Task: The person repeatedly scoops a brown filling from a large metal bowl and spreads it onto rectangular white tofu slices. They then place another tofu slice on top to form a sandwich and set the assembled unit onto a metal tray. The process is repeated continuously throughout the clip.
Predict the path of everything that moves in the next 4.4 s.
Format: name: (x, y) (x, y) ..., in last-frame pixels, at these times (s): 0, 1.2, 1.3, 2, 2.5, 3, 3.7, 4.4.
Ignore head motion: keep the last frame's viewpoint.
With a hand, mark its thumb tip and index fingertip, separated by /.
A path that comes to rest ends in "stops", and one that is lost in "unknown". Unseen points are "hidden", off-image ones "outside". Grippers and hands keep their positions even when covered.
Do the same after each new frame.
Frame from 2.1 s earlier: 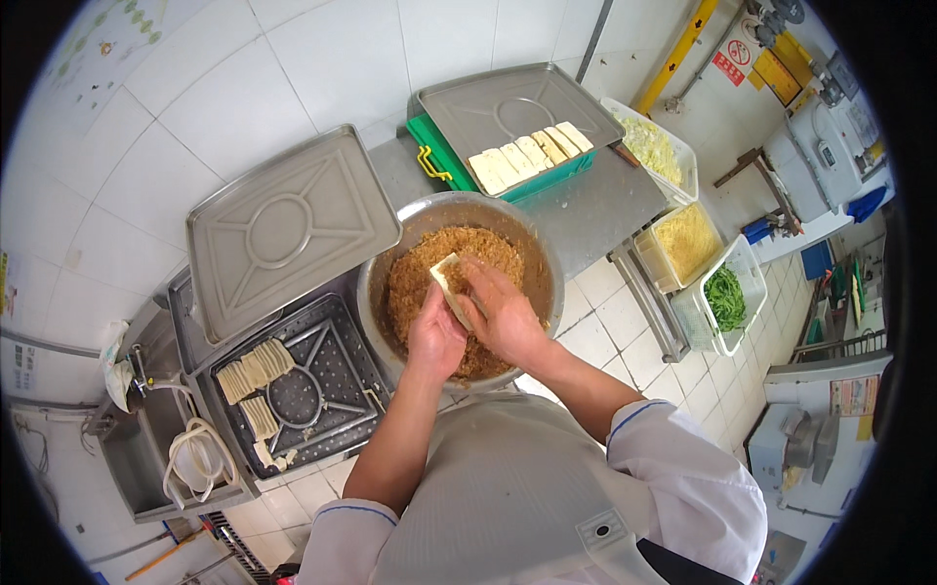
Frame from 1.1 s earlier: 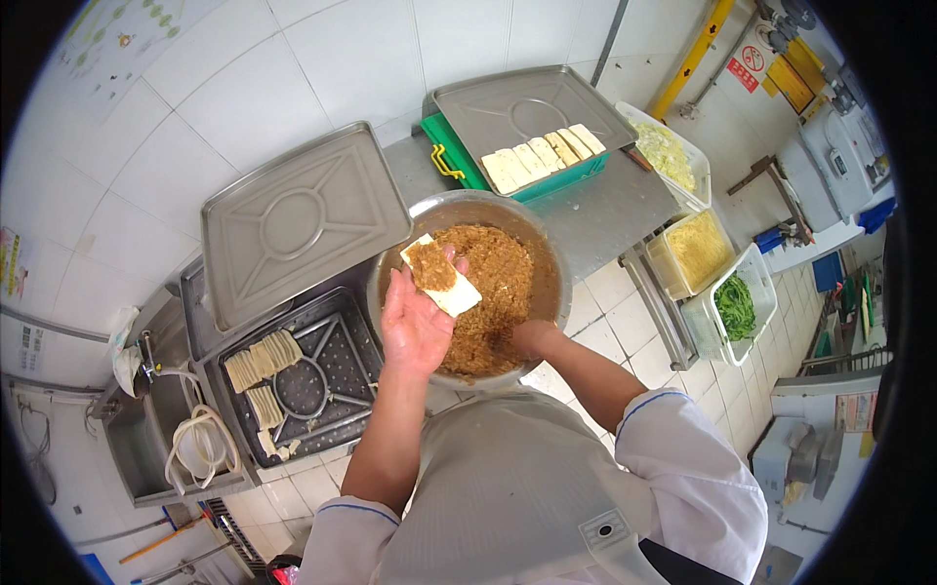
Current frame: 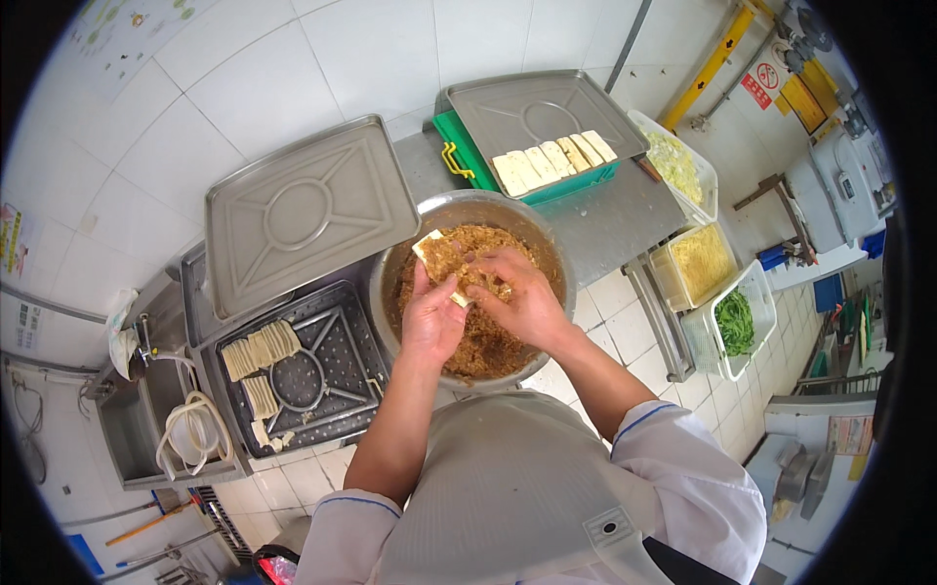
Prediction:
white tofu slice: (445, 268) (477, 285) (479, 289) (446, 317) (307, 436) (264, 476) (251, 471) (250, 426)
left hand: (452, 276)/(439, 241) (464, 278)/(473, 254) (467, 281)/(476, 258) (421, 308)/(447, 284) (290, 438)/(299, 416) (256, 479)/(258, 462) (244, 473)/(244, 457) (239, 426)/(245, 411)
right hand: (482, 286)/(480, 275) (479, 268)/(494, 268) (478, 265)/(493, 269) (485, 273)/(476, 264) (357, 362)/(360, 348) (280, 377)/(286, 368) (280, 379)/(285, 364) (261, 379)/(264, 371)

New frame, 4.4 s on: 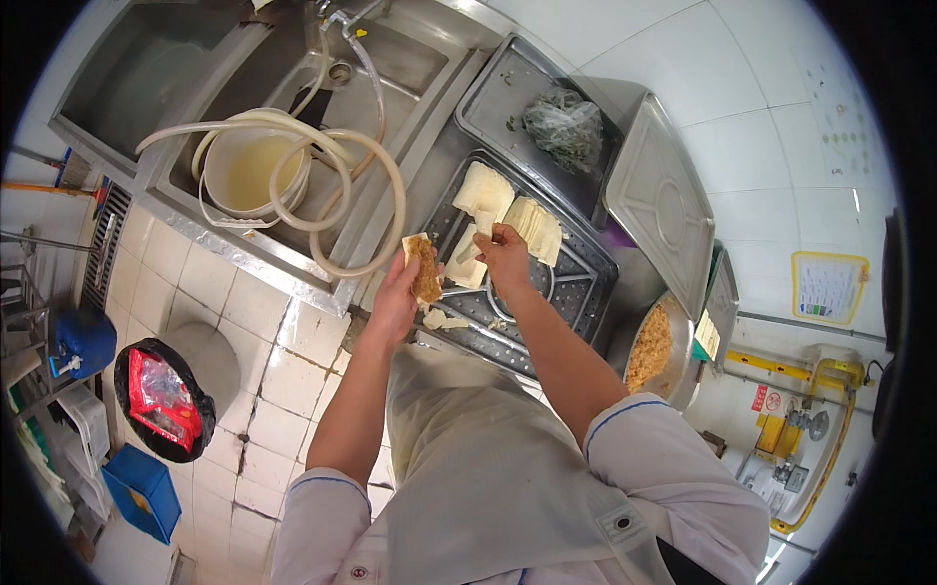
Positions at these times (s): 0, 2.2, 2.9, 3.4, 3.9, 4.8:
white tofu slice: (477, 238) (719, 394) (726, 353) (710, 345) stops
left hand: (412, 256)/(423, 241) (713, 382)/(713, 378) (724, 340)/(718, 330) (704, 333)/(703, 323) (714, 330)/(712, 323) (600, 410)/(589, 395)
right hand: (475, 234)/(480, 228) (707, 399)/(699, 394) (718, 354)/(710, 351) (700, 349)/(699, 348) (702, 351)/(702, 347) (645, 397)/(639, 382)

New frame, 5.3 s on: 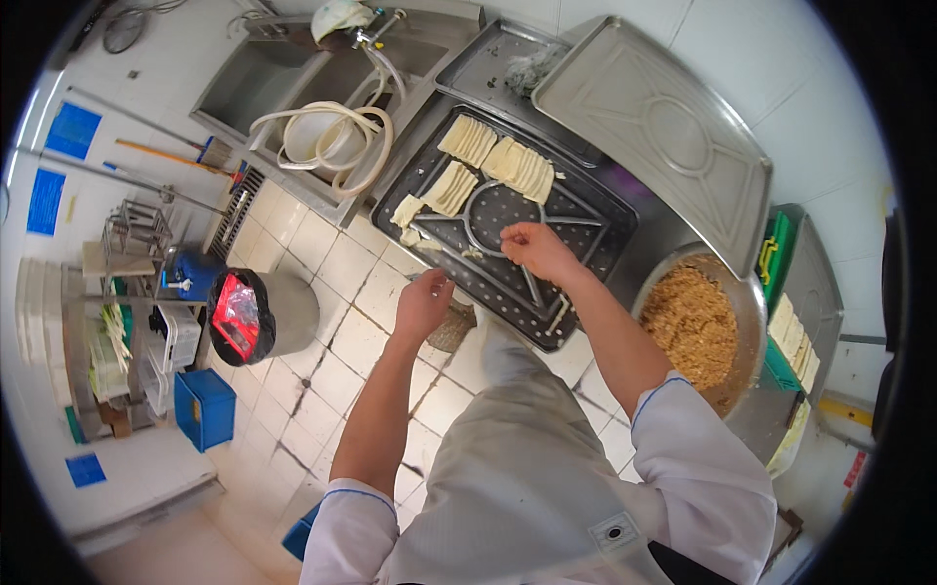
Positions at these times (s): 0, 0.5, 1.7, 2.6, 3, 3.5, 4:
white tofu slice: hidden (454, 199) (436, 152) (676, 329) (699, 355) (733, 358) (747, 350)
left hand: (451, 282)/(441, 270) (441, 198)/(442, 183) (408, 137)/(436, 130) (674, 300)/(690, 311) (702, 330)/(714, 340) (728, 345)/(744, 351) (744, 327)/(758, 337)
right hand: (502, 247)/(503, 237) (461, 199)/(466, 198) (505, 208)/(515, 204) (660, 385)/(661, 382) (716, 377)/(718, 364) (730, 377)/(759, 361) (717, 395)/(750, 372)

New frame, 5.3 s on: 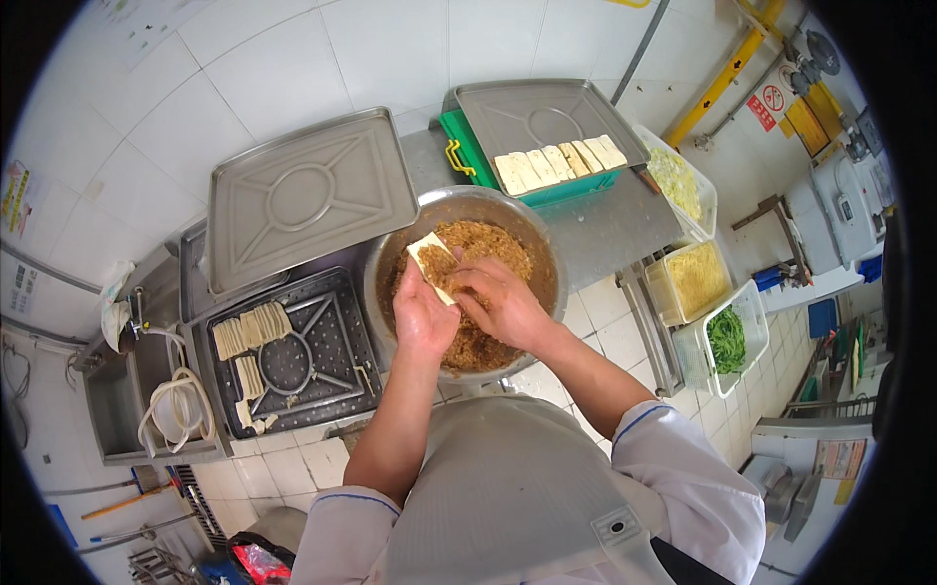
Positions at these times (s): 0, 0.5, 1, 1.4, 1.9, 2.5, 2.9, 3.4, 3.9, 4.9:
white tofu slice: (435, 268) (435, 265) (450, 277) (443, 282) (448, 301) (465, 306) (445, 303) (440, 310) (457, 302) (460, 300)
left hand: (408, 260)/(434, 239) (400, 259)/(435, 234) (424, 263)/(455, 245) (419, 277)/(434, 248) (431, 284)/(450, 273) (445, 285)/(468, 275) (423, 285)/(449, 275) (420, 289)/(445, 283) (435, 278)/(462, 269) (448, 277)/(469, 264)
right hand: (463, 301)/(456, 284) (465, 318)/(455, 284) (468, 286)/(462, 251) (487, 335)/(489, 329) (482, 281)/(475, 279) (475, 277)/(472, 268) (495, 327)/(498, 327) (479, 291)/(473, 283) (474, 279)/(464, 255) (481, 268)/(476, 260)

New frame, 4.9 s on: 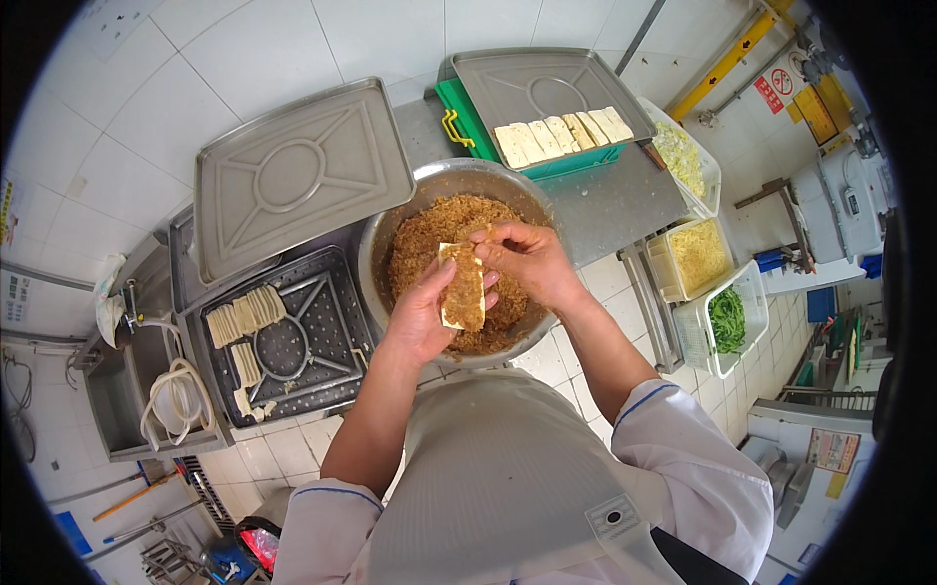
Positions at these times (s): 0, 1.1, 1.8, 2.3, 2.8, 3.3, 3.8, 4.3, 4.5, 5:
white tofu slice: (461, 285) (416, 283) (237, 425) (200, 435) (196, 428) (197, 418) (215, 395) hidden hidden hidden
white tofu slice: hidden hidden hidden (276, 346) (271, 342) (266, 351) (231, 364) (213, 379) (213, 377) (292, 393)
left hand: (448, 261)/(470, 246) (336, 277)/(410, 248) (206, 439)/(222, 408) (181, 441)/(192, 418) (178, 432)/(189, 412) (180, 418)/(191, 400) (196, 392)/(212, 376) (207, 370)/(218, 357) (205, 369)/(215, 353) (288, 382)/(304, 357)
right hand: (483, 251)/(478, 241) (532, 242)/(493, 233) (274, 369)/(279, 361) (274, 353)/(287, 336) (272, 352)/(284, 336) (266, 354)/(273, 350) (227, 359)/(235, 353) (213, 380)/(220, 366) (217, 374)/(227, 353) (301, 423)/(323, 394)

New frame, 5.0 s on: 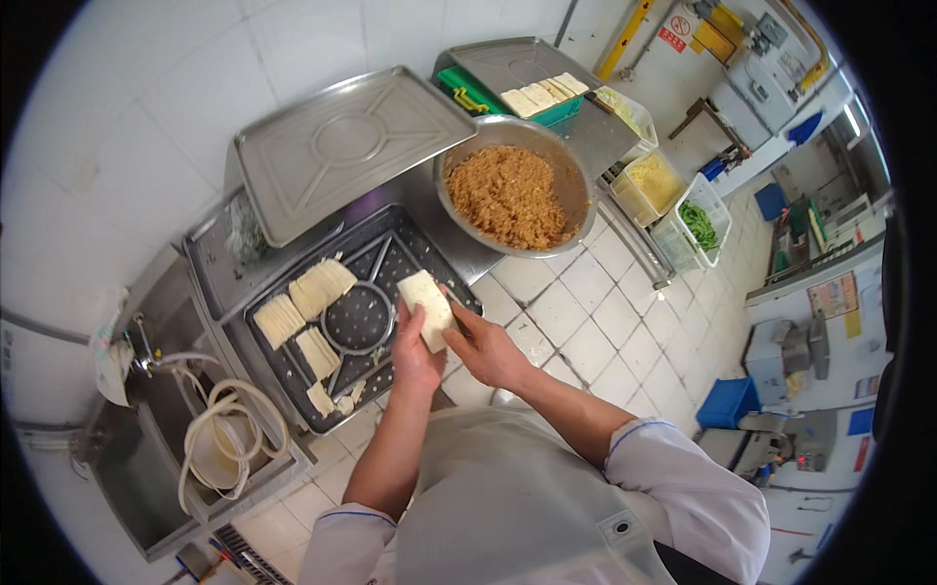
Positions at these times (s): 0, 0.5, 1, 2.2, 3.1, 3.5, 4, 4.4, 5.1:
white tofu slice: (427, 309) (591, 246) (628, 176) (572, 90) (579, 81) stops
left hand: (416, 304)/(420, 280) (575, 236)/(573, 225) (623, 165)/(620, 162) (566, 84)/(555, 84) (564, 99)/(554, 99) (577, 170)/(567, 172) (576, 210)/(565, 214) (570, 216)/(562, 218) (577, 226)/(566, 230)
right hand: (447, 337)/(453, 308) (597, 277)/(606, 244) (634, 185)/(630, 186) (577, 98)/(576, 98) (578, 100)/(575, 89) (570, 105)/(566, 92) (557, 109)/(553, 96) (551, 115)/(544, 102) (538, 122)/(525, 110)

